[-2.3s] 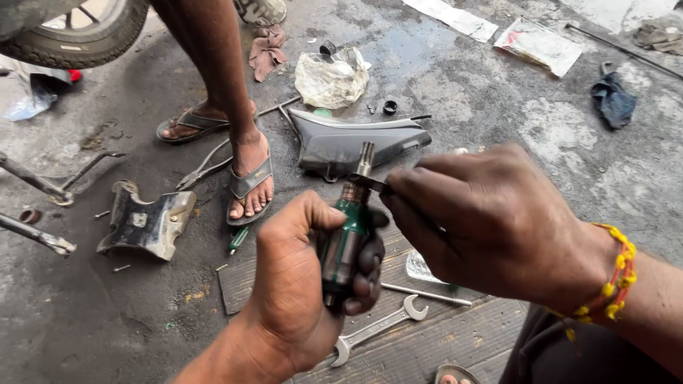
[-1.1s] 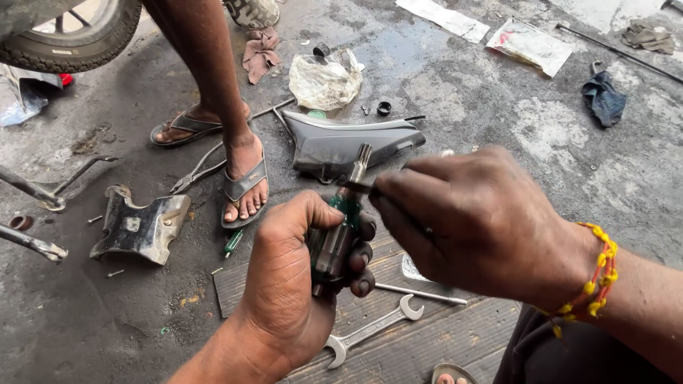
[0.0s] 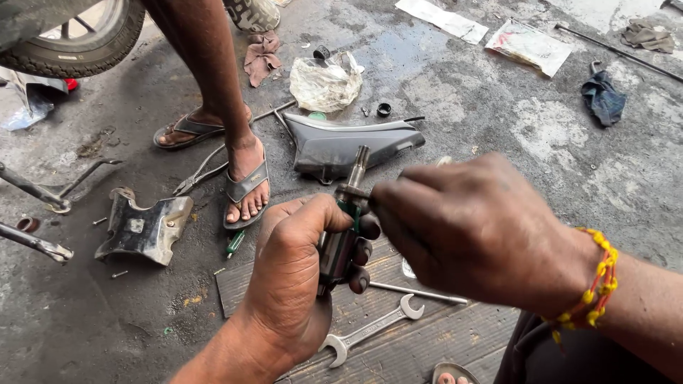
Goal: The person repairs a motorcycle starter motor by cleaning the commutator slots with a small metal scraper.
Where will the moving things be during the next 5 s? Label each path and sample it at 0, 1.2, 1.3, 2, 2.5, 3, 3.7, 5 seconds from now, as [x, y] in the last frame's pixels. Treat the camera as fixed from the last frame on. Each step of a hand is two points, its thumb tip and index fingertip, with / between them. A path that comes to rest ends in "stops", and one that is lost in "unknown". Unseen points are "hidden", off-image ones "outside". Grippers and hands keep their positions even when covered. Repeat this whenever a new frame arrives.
right hand: [379, 215]/[388, 214] [386, 218]/[379, 195] [385, 215]/[386, 208] [389, 210]/[389, 199] [384, 214]/[376, 194] [383, 213]/[373, 196] [385, 226]/[384, 207] [388, 218]/[389, 205]

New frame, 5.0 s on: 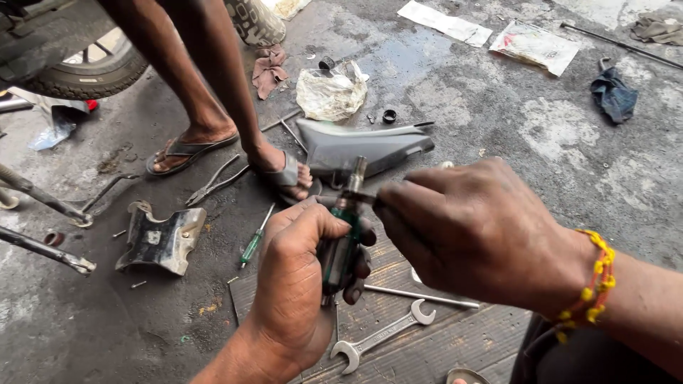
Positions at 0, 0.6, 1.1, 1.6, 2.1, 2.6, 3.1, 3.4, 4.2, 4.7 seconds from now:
green starter motor armature: [340, 243] [341, 245] [337, 248] [338, 249] [337, 243] [340, 248] [339, 252] [335, 252] [329, 243] [328, 255]
flat dark metal scraper blade: [366, 198] [365, 205] [362, 215] [363, 218] [365, 201] [357, 218] [360, 212] [358, 206] [355, 208] [355, 215]
left hand: [336, 220]/[359, 228] [336, 221]/[360, 233] [333, 220]/[358, 233] [330, 224]/[355, 226] [320, 216]/[358, 215] [325, 219]/[353, 226] [332, 223]/[354, 237] [330, 222]/[352, 231] [324, 216]/[349, 225] [338, 222]/[351, 240]
right hand: [386, 224]/[386, 211] [390, 233]/[395, 225] [378, 240]/[379, 234] [383, 237]/[402, 234] [382, 223]/[378, 208] [379, 244]/[385, 230] [378, 229]/[394, 230] [377, 227]/[383, 219] [375, 224]/[376, 217] [375, 240]/[376, 223]

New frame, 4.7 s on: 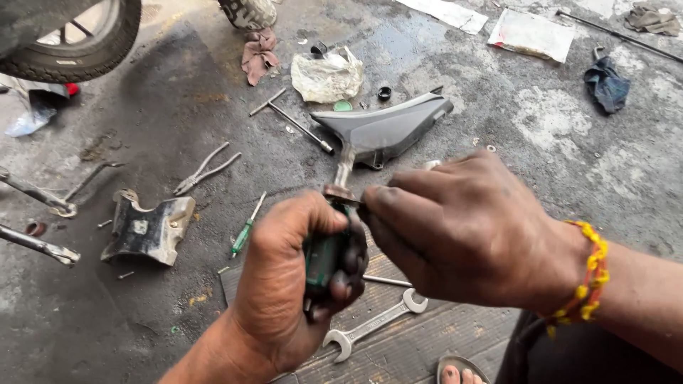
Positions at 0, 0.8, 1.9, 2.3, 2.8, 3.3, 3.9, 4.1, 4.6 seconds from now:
flat dark metal scraper blade: [352, 201] [358, 187] [356, 201] [354, 192] [357, 198] [358, 187] [358, 204] [367, 191] [362, 199]
left hand: [335, 208]/[348, 227] [340, 216]/[343, 238] [321, 214]/[346, 222] [323, 208]/[345, 223] [319, 204]/[346, 214] [320, 201]/[343, 213] [341, 214]/[350, 215] [335, 210]/[347, 217] [339, 205]/[352, 213]
right hand: [373, 226]/[374, 208] [376, 205]/[379, 193] [376, 224]/[382, 213] [370, 215]/[365, 201] [373, 218]/[379, 214] [378, 210]/[380, 200] [373, 223]/[365, 208] [384, 213]/[380, 200] [375, 222]/[373, 209]

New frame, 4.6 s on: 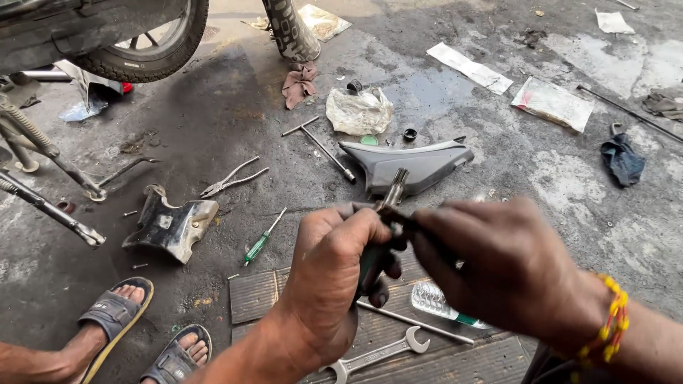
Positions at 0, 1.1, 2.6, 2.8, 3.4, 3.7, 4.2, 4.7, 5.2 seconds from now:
green starter motor armature: [376, 252] [382, 240] [380, 226] [380, 228] [384, 235] [382, 242] [368, 248] [370, 250] [373, 251]
flat dark metal scraper blade: [406, 222] [423, 212] [433, 184] [424, 187] [429, 215] [413, 230] [405, 235] [445, 181] [586, 191]
left hand: [383, 224]/[393, 234] [377, 209]/[398, 231] [390, 238]/[390, 244] [387, 237]/[395, 239] [383, 246]/[400, 237] [378, 242]/[399, 234] [358, 235]/[390, 243] [359, 231]/[382, 235] [374, 225]/[389, 237]
right hand: [415, 245]/[416, 232] [427, 226]/[427, 208] [438, 204]/[438, 191] [434, 212]/[436, 199] [434, 233]/[429, 221] [419, 248]/[423, 236] [410, 252]/[417, 239] [448, 201]/[448, 185] [514, 128]/[483, 105]

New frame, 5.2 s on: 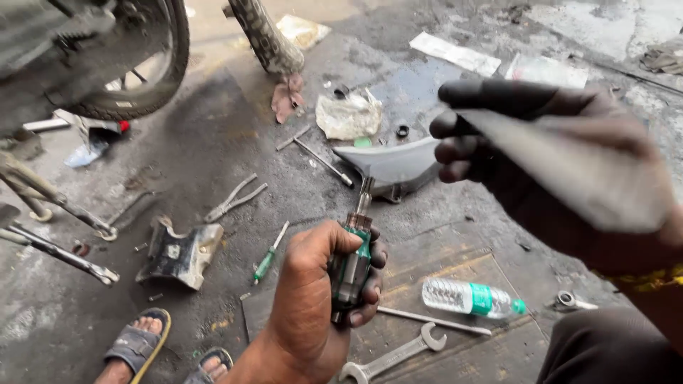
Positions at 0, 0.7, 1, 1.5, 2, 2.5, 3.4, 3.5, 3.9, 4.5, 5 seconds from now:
green starter motor armature: [353, 256] [359, 255] [364, 258] [365, 260] [363, 260] [368, 263] stops
flat dark metal scraper blade: [555, 171] [531, 120] [502, 148] [496, 143] [471, 120] [457, 133] [453, 133] [453, 130] [487, 119] [467, 131] [500, 114]
left hand: [351, 231]/[368, 241] [354, 234]/[377, 240] [356, 236]/[381, 249] [363, 237]/[380, 250] [361, 235]/[379, 245] [367, 236]/[388, 244] [370, 239]/[391, 240] stops
right hand: [474, 117]/[445, 97] [473, 131]/[444, 166] [428, 210]/[406, 201] [429, 198]/[409, 195] [423, 185]/[406, 186] [408, 195]/[396, 202] [413, 188]/[396, 194] [411, 186]/[395, 195] [427, 174]/[411, 179] [416, 187]/[402, 200] [424, 164]/[411, 169]

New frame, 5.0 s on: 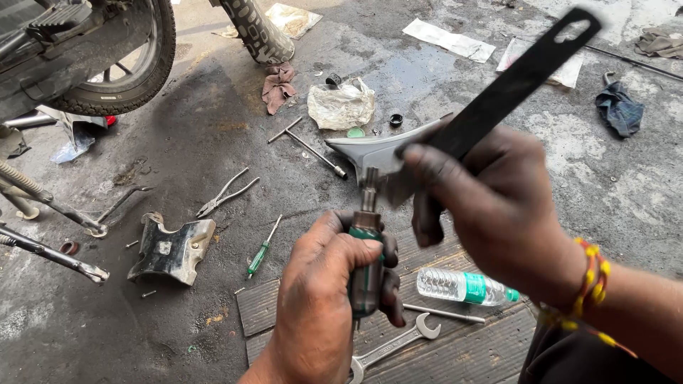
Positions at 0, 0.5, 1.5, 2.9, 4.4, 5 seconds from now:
green starter motor armature: [365, 261] [367, 243] [375, 246] [382, 264] [378, 262] [367, 248]
flat dark metal scraper blade: [494, 103] [468, 118] [507, 94] [504, 84] [512, 79] [468, 117]
left hand: [362, 237]/[382, 233] [382, 238]/[386, 233] [404, 249]/[387, 243] [420, 280]/[383, 243] [420, 282]/[365, 239] [418, 265]/[359, 226]
right hand: [417, 157]/[404, 163] [409, 182]/[394, 191] [431, 133]/[415, 143] [436, 125]/[424, 136] [445, 121]/[433, 137] [408, 189]/[400, 199]

